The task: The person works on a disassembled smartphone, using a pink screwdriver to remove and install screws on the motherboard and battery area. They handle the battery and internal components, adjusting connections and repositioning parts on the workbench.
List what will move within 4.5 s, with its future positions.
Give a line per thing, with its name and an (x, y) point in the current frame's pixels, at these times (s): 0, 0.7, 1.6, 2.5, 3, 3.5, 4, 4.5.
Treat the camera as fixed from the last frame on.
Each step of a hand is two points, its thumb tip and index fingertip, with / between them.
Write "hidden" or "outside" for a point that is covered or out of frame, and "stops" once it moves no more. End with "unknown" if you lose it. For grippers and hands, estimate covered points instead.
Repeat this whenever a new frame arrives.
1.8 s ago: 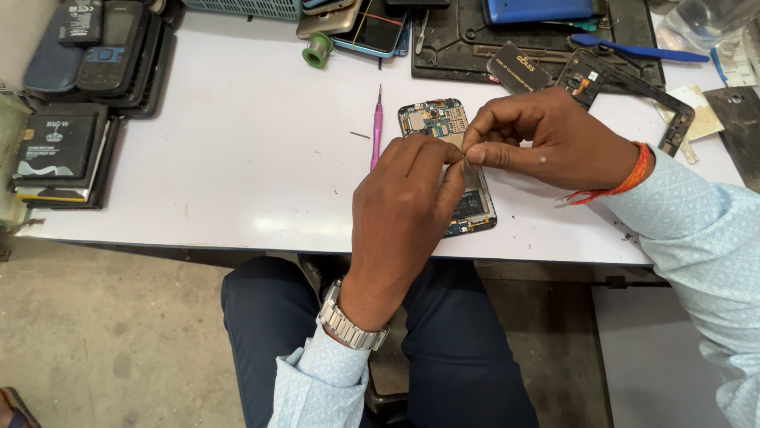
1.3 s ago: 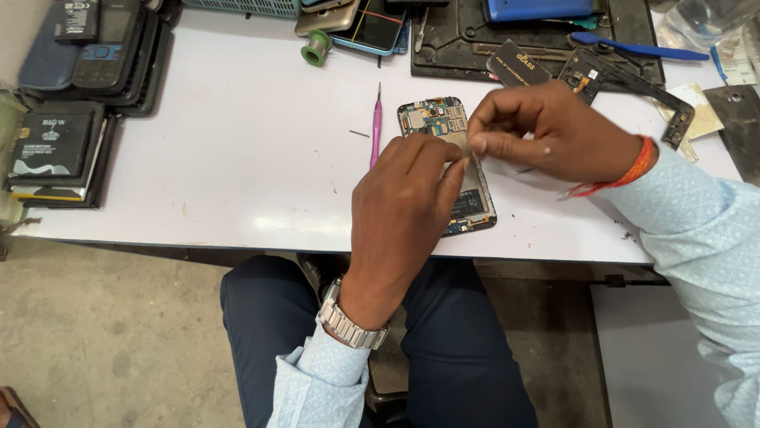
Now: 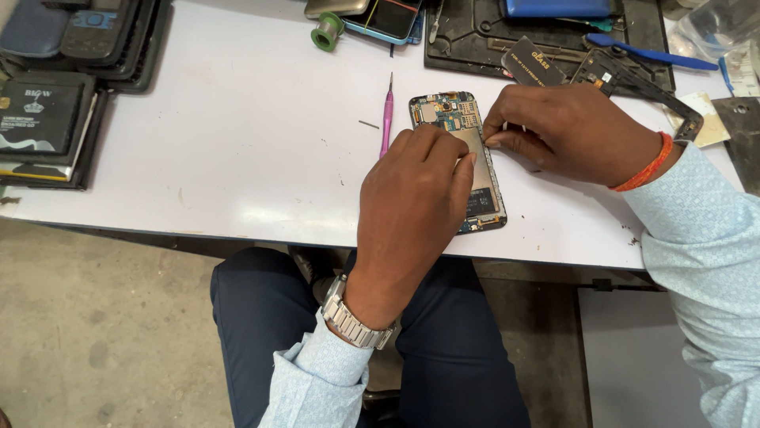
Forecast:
pink screwdriver: (388, 119) (388, 119) (388, 119) (388, 119) (388, 119) (388, 119) (388, 119) (381, 150)
left hand: (470, 160)/(458, 158) (470, 159)/(459, 160) (472, 161)/(460, 160) (472, 162)/(460, 160) (470, 160)/(461, 160) (452, 151)/(451, 137) (301, 142)/(268, 100) (287, 146)/(266, 97)
right hand: (492, 147)/(494, 130) (493, 148)/(496, 130) (494, 152)/(500, 133) (505, 153)/(502, 136) (493, 149)/(501, 136) (501, 132)/(507, 121) (442, 122)/(435, 104) (390, 145)/(378, 122)

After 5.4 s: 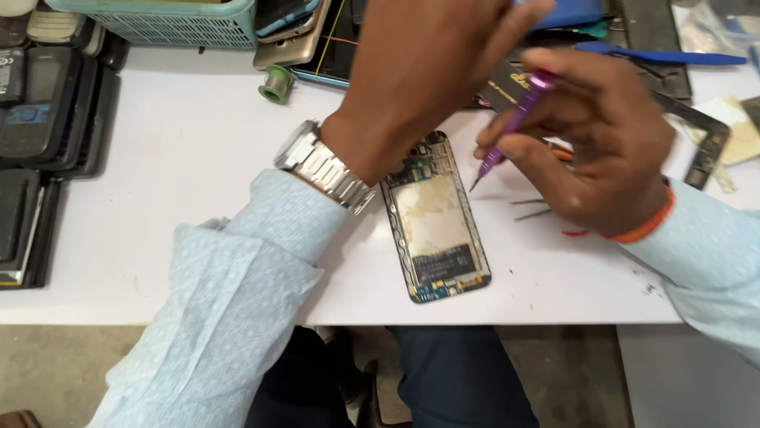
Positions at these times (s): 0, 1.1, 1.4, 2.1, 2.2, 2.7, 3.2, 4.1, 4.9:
pink screwdriver: (511, 128) (525, 147) (523, 148) (527, 144) (527, 144) (528, 144) (527, 145) (527, 149) (530, 155)
right hand: (509, 140)/(536, 58) (520, 156)/(547, 76) (520, 158)/(540, 77) (521, 156)/(540, 72) (521, 155)/(545, 71) (519, 158)/(537, 72) (518, 160)/(532, 74) (516, 165)/(532, 82) (521, 171)/(539, 96)

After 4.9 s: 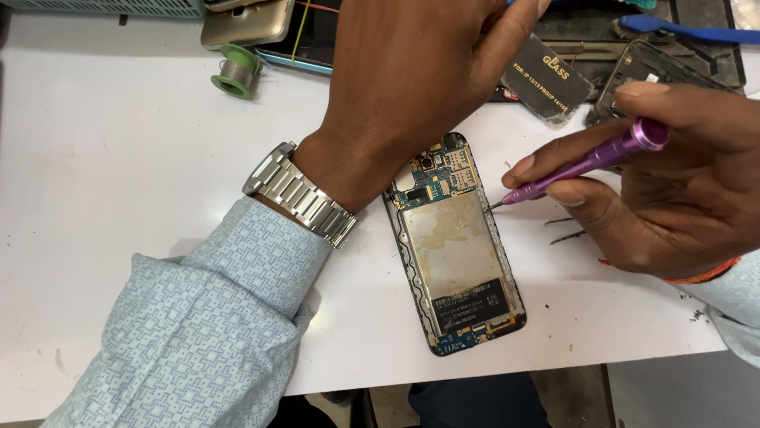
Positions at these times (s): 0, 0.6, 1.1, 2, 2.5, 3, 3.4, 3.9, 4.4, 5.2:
pink screwdriver: (578, 168) (576, 172) (580, 175) (571, 127) (562, 139) (560, 145) (534, 138) (555, 158) (550, 163) (549, 150)
left hand: outside/(497, 31) (545, 1)/(497, 32) (542, 2)/(498, 30) (589, 168)/(593, 103) (579, 167)/(552, 139) (572, 180)/(571, 145) (543, 169)/(568, 126) (553, 199)/(591, 152) (579, 216)/(640, 142) (560, 186)/(565, 141)
right hand: (560, 183)/(610, 98) (563, 190)/(607, 113) (530, 200)/(562, 154) (472, 189)/(526, 160) (458, 181)/(516, 153) (505, 190)/(512, 173) (517, 184)/(501, 150) (521, 201)/(523, 180) (528, 201)/(503, 169) (503, 207)/(520, 175)

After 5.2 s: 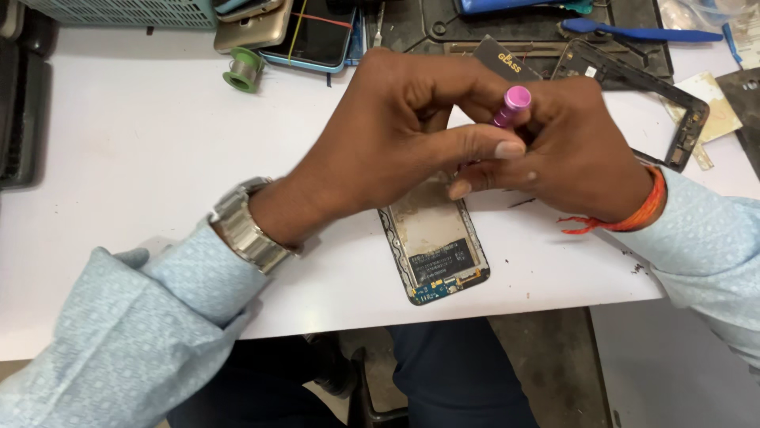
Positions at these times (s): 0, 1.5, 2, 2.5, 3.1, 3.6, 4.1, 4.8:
pink screwdriver: (499, 126) (415, 48) (421, 24) outside outside (396, 6) (399, 4) outside
left hand: (502, 150)/(507, 115) (417, 0)/(421, 22) outside outside outside outside outside outside
right hand: (469, 179)/(482, 151) (530, 66)/(537, 47) (502, 85)/(501, 56) (496, 86)/(493, 57) (470, 78)/(476, 65) (477, 81)/(467, 67) (474, 90)/(456, 79) (480, 91)/(457, 78)

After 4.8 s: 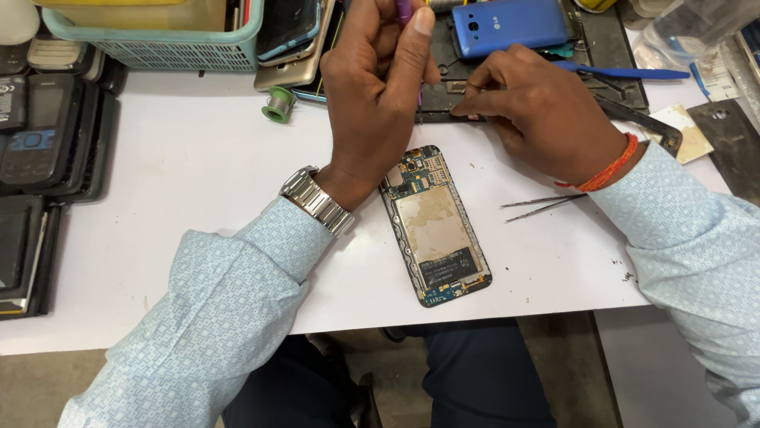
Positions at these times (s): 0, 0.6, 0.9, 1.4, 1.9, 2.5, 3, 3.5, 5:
pink screwdriver: (411, 50) (414, 37) (416, 38) (417, 39) (422, 32) (416, 26) hidden hidden hidden
left hand: (426, 20)/(421, 30) (431, 22)/(430, 21) (432, 24)/(430, 26) (434, 25)/(432, 24) (441, 26)/(435, 22) (431, 24)/(430, 19) (421, 24)/(426, 71) (434, 43)/(439, 68) unknown
right hand: (480, 122)/(460, 111) (480, 124)/(459, 115) (478, 118)/(466, 108) (460, 112)/(465, 100) (481, 107)/(459, 99) (482, 91)/(485, 81) (448, 216)/(456, 206) (433, 223)/(426, 205) (479, 115)/(488, 100)

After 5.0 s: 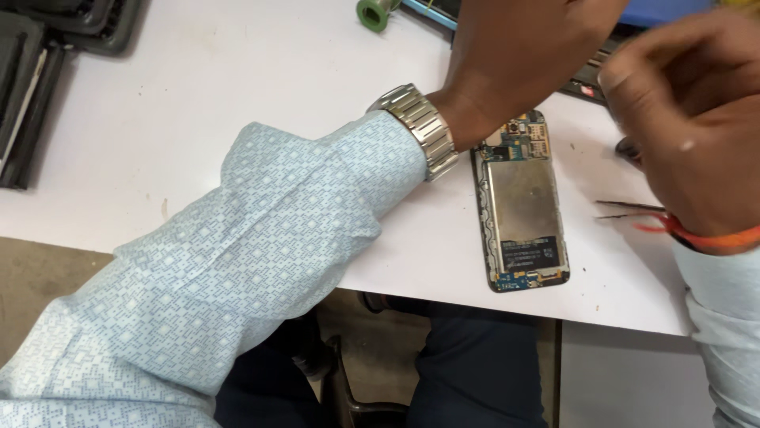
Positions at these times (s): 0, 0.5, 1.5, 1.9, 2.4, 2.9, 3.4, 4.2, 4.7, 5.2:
pink screwdriver: hidden (650, 41) (583, 125) (575, 129) (578, 129) (587, 128) (579, 129) (585, 129) stops
right hand: (602, 91)/(617, 77) (637, 39)/outside (585, 119)/(577, 98) (574, 129)/(564, 108) (578, 128)/(568, 105) (587, 125)/(576, 103) (580, 126)/(569, 102) (583, 127)/(573, 103) (581, 136)/(568, 114) (583, 135)/(572, 112)

